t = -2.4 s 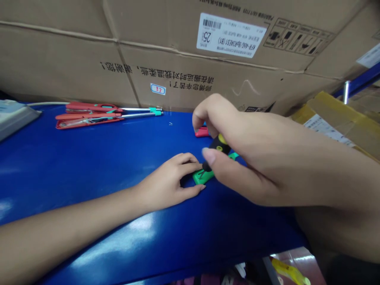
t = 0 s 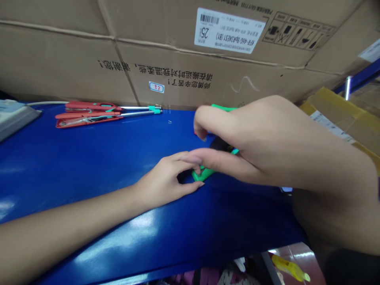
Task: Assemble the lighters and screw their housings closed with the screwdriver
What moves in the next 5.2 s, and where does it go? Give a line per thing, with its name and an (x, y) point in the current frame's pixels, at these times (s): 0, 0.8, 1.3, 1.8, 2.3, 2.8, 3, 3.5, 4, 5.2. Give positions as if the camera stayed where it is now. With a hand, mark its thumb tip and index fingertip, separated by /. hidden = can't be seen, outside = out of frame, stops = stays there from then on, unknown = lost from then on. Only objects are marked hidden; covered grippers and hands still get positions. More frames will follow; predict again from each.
black and yellow screwdriver: (218, 146) (214, 150) (216, 147) (217, 145) (214, 144) (224, 146) (213, 152) (221, 148) (222, 148) (205, 148)
green long-neck lighter: (211, 170) (217, 165) (211, 169) (211, 170) (214, 167) (216, 166) (213, 168) (218, 166) (218, 166) (219, 171)
left hand: (202, 182)/(202, 174) (202, 182)/(201, 176) (202, 182)/(201, 176) (202, 182)/(201, 176) (202, 182)/(201, 175) (198, 183)/(197, 176) (194, 180)/(195, 178) (196, 173)/(192, 175) (192, 133)/(185, 139) (208, 183)/(209, 169)
right hand: (197, 150)/(202, 135) (206, 138)/(206, 133) (204, 151)/(194, 135) (198, 151)/(199, 131) (205, 150)/(198, 131) (231, 125)/(237, 132) (224, 137)/(229, 143) (227, 136)/(231, 139) (230, 136)/(235, 141) (213, 146)/(211, 148)

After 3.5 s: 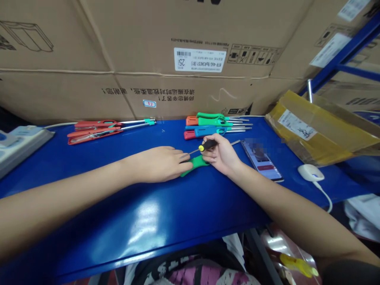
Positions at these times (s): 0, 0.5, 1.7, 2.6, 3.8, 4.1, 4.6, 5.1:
black and yellow screwdriver: (202, 148) (204, 148) (190, 149) (183, 156) stops
green long-neck lighter: (200, 162) (200, 162) (203, 167) (164, 203) (149, 191) (152, 197) (171, 174) (164, 179)
left hand: (184, 170)/(182, 172) (178, 138)/(174, 144) (195, 178)/(196, 167) (174, 216)/(176, 213) (170, 172)/(181, 184) (174, 179)/(182, 181) (175, 185)/(175, 167) (178, 181)/(183, 174)
right hand: (206, 137)/(210, 140) (208, 138)/(213, 141) (195, 147)/(194, 148) (175, 205)/(184, 198) (199, 164)/(196, 162) (175, 144)/(174, 159) (184, 144)/(189, 159) (172, 168)/(176, 167)

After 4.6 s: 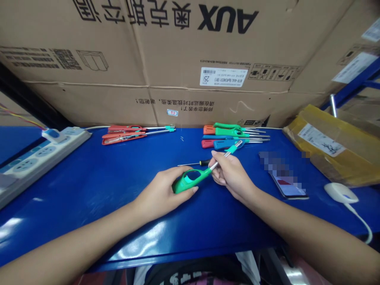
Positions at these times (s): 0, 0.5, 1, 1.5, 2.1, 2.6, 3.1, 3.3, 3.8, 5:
green long-neck lighter: (197, 177) (191, 181) (188, 168) (186, 168) (182, 170) (186, 173) (180, 172) (181, 174) (183, 176) (193, 180)
left hand: (197, 189)/(197, 172) (202, 184)/(205, 179) (195, 174)/(192, 164) (193, 173)/(187, 158) (193, 176)/(185, 157) (180, 164)/(180, 161) (177, 169)/(178, 160) (178, 170)/(179, 160) (182, 172)/(179, 163) (193, 174)/(189, 166)
right hand: (209, 150)/(211, 165) (196, 171)/(199, 171) (194, 180)/(196, 169) (192, 194)/(188, 178) (196, 194)/(186, 179) (197, 189)/(189, 174) (192, 189)/(187, 177) (193, 188)/(186, 176) (190, 192)/(184, 173) (192, 183)/(194, 184)

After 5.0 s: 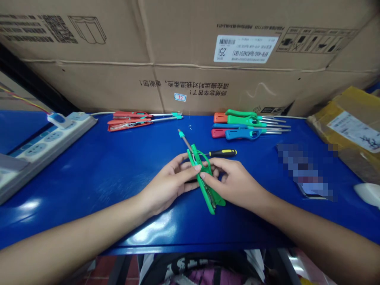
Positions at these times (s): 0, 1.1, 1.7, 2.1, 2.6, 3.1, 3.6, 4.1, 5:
green long-neck lighter: (202, 173) (206, 182) (193, 180) (186, 164) (150, 136) (149, 128) (150, 128) (148, 129) (130, 128)
left hand: (203, 167)/(198, 157) (213, 178)/(208, 160) (210, 166)/(209, 161) (204, 172)/(197, 158) (154, 148)/(148, 140) (153, 133)/(149, 126) (158, 132)/(152, 124) (156, 130)/(155, 128) (161, 126)/(160, 127)
right hand: (202, 175)/(204, 176) (201, 181)/(199, 176) (198, 177)/(195, 174) (209, 170)/(203, 160) (209, 171)/(202, 170) (208, 172)/(201, 172) (208, 173)/(201, 172) (207, 174)/(201, 173) (208, 176)/(200, 176)

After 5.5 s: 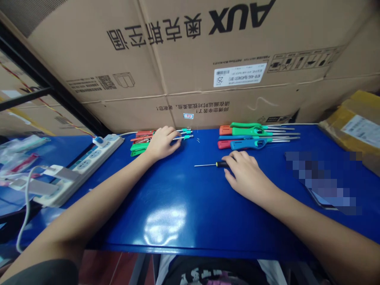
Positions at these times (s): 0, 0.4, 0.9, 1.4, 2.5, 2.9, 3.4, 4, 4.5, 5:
black and yellow screwdriver: (220, 165) (222, 156) (242, 145) (246, 143) (205, 162) (207, 164) (201, 170) (203, 169) (205, 174) (202, 177)
blue long-neck lighter: (250, 144) (250, 144) (260, 142) (235, 154) (219, 180) (219, 180) (216, 182) (218, 181) (219, 187) (217, 190)
left hand: (181, 140)/(181, 139) (216, 138)/(218, 141) (233, 143)/(234, 141) (236, 158)/(232, 154) (217, 195)/(216, 179) (217, 196)/(216, 180) (215, 188)/(216, 180) (216, 192)/(218, 180) (218, 198)/(220, 186) (217, 201)/(217, 188)
right hand: (226, 168)/(222, 163) (227, 160)/(223, 159) (243, 144)/(241, 147) (245, 143)/(240, 145) (207, 157)/(216, 159) (207, 159)/(216, 160) (201, 171)/(203, 153) (208, 158)/(201, 152) (217, 171)/(203, 163) (209, 178)/(206, 171)

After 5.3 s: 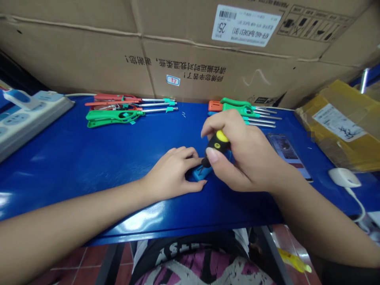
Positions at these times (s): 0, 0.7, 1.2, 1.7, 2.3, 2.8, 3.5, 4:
black and yellow screwdriver: (214, 150) (217, 146) (219, 145) (218, 148) (217, 146) (220, 147) (223, 145) (219, 149)
right hand: (204, 153)/(199, 140) (211, 152)/(198, 124) (214, 147)/(207, 132) (206, 155)/(206, 138) (212, 150)/(200, 132) (212, 149)/(209, 142) (209, 144)/(215, 140) (212, 153)/(206, 137)

